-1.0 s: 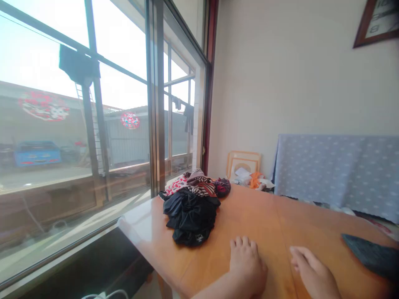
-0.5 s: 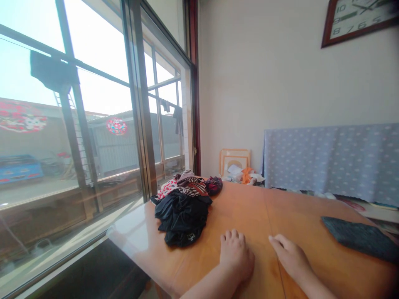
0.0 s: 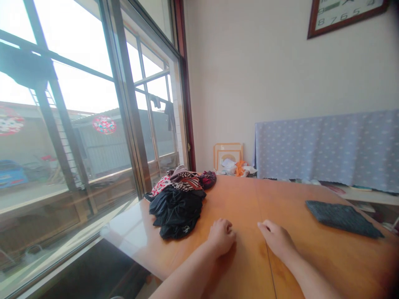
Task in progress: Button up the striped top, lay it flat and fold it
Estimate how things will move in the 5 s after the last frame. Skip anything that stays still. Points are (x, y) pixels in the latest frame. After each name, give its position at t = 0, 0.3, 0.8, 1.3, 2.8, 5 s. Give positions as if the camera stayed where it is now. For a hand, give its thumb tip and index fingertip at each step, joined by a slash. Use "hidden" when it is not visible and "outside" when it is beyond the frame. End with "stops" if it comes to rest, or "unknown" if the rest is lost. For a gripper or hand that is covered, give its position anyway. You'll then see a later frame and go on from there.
striped top with orange trim: (186, 179) (186, 179) (186, 179) (186, 179) (216, 208) (252, 241)
left hand: (233, 233)/(232, 229) (210, 221)/(211, 216) (188, 216)/(189, 208) (192, 206)/(190, 207) (270, 245)/(268, 254) (215, 214)/(214, 209)
right hand: (260, 224)/(266, 235) (258, 224)/(266, 234) (258, 223)/(265, 234) (258, 223)/(265, 234) (264, 217)/(265, 228) (292, 209)/(276, 214)

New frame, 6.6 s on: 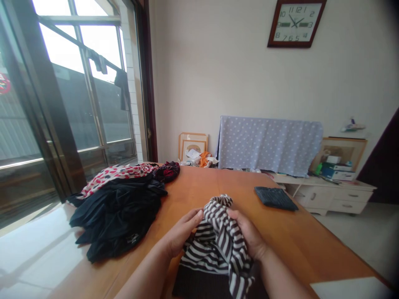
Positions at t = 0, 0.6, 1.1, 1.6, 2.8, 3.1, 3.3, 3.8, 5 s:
striped top with orange trim: (217, 248) (213, 249) (211, 247) (212, 240) (210, 242) (204, 244) (198, 246) (206, 252) (205, 260)
left hand: (202, 213)/(210, 214) (197, 217)/(208, 210) (189, 220)/(207, 221) (183, 202)/(190, 199) (175, 202)/(179, 202) (159, 205)/(164, 203) (150, 206)/(152, 203) (201, 215)/(203, 209) (205, 232)/(214, 231)
right hand: (223, 216)/(212, 222) (243, 206)/(244, 205) (218, 226)/(213, 217) (244, 205)/(242, 201) (259, 201)/(258, 199) unknown

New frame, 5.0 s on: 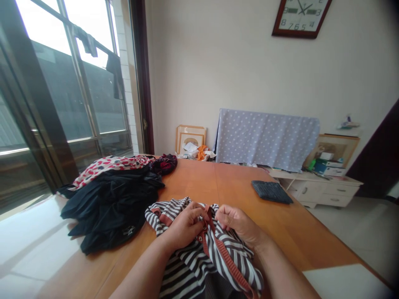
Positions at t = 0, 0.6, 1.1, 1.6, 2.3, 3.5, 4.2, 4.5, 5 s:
left hand: (203, 224)/(212, 223) (204, 218)/(200, 216) (204, 216)/(203, 213) (206, 221)/(206, 220) (205, 217)/(204, 214) (208, 213)/(209, 220) (207, 211)/(207, 220) (207, 211)/(206, 220) (200, 202)/(200, 210)
right hand: (220, 216)/(221, 222) (205, 230)/(208, 229) (208, 225)/(207, 229) (209, 224)/(209, 229) (210, 223)/(211, 227) (212, 217)/(212, 221) (212, 217)/(213, 222) (212, 217)/(213, 222) (214, 227)/(210, 221)

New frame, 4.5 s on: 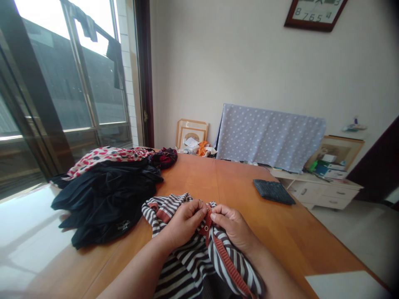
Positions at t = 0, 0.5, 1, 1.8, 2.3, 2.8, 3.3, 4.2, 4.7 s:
left hand: (208, 209)/(207, 218) (200, 200)/(200, 208) (198, 197)/(197, 205) (210, 217)/(208, 215) (208, 214)/(209, 216) (208, 218)/(204, 214) (209, 213)/(203, 210) (200, 205)/(198, 204) (203, 213)/(201, 205)
right hand: (213, 216)/(213, 221) (216, 228)/(210, 220) (217, 218)/(211, 219) (215, 217)/(214, 220) (214, 217)/(211, 219) (216, 213)/(208, 215) (211, 215)/(207, 217) (218, 209)/(217, 214) (219, 209)/(217, 210)

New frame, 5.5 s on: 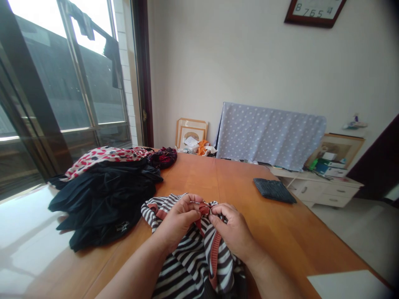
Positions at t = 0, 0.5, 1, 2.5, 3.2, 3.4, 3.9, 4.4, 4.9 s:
left hand: (207, 214)/(203, 202) (205, 211)/(201, 201) (205, 211)/(202, 201) (206, 213)/(203, 203) (204, 210)/(201, 201) (204, 210)/(201, 201) (198, 204)/(197, 196) (209, 209)/(207, 213) (201, 198)/(200, 207)
right hand: (212, 216)/(211, 217) (216, 212)/(214, 219) (213, 218)/(209, 211) (215, 214)/(214, 217) (209, 221)/(213, 221) (211, 220)/(214, 225) (226, 205)/(225, 213) (221, 207)/(221, 213) (220, 251)/(212, 209)

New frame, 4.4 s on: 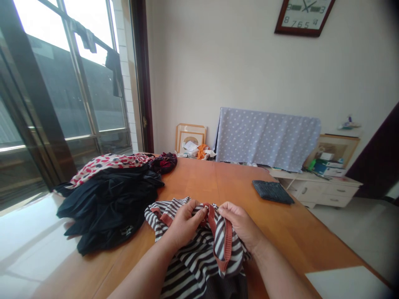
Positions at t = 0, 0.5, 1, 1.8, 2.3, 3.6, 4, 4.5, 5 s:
left hand: (209, 211)/(207, 215) (201, 200)/(201, 209) (196, 198)/(200, 205) (191, 196)/(195, 202) (195, 203)/(194, 204) (205, 207)/(204, 216) (204, 207)/(202, 217) (201, 209)/(200, 216) (185, 201)/(185, 193)
right hand: (220, 208)/(220, 215) (219, 249)/(212, 210) (232, 199)/(224, 198) (241, 192)/(230, 195) (248, 192)/(241, 193) (224, 203)/(219, 210) (224, 203)/(220, 210) (245, 195)/(242, 195) (235, 209)/(237, 195)

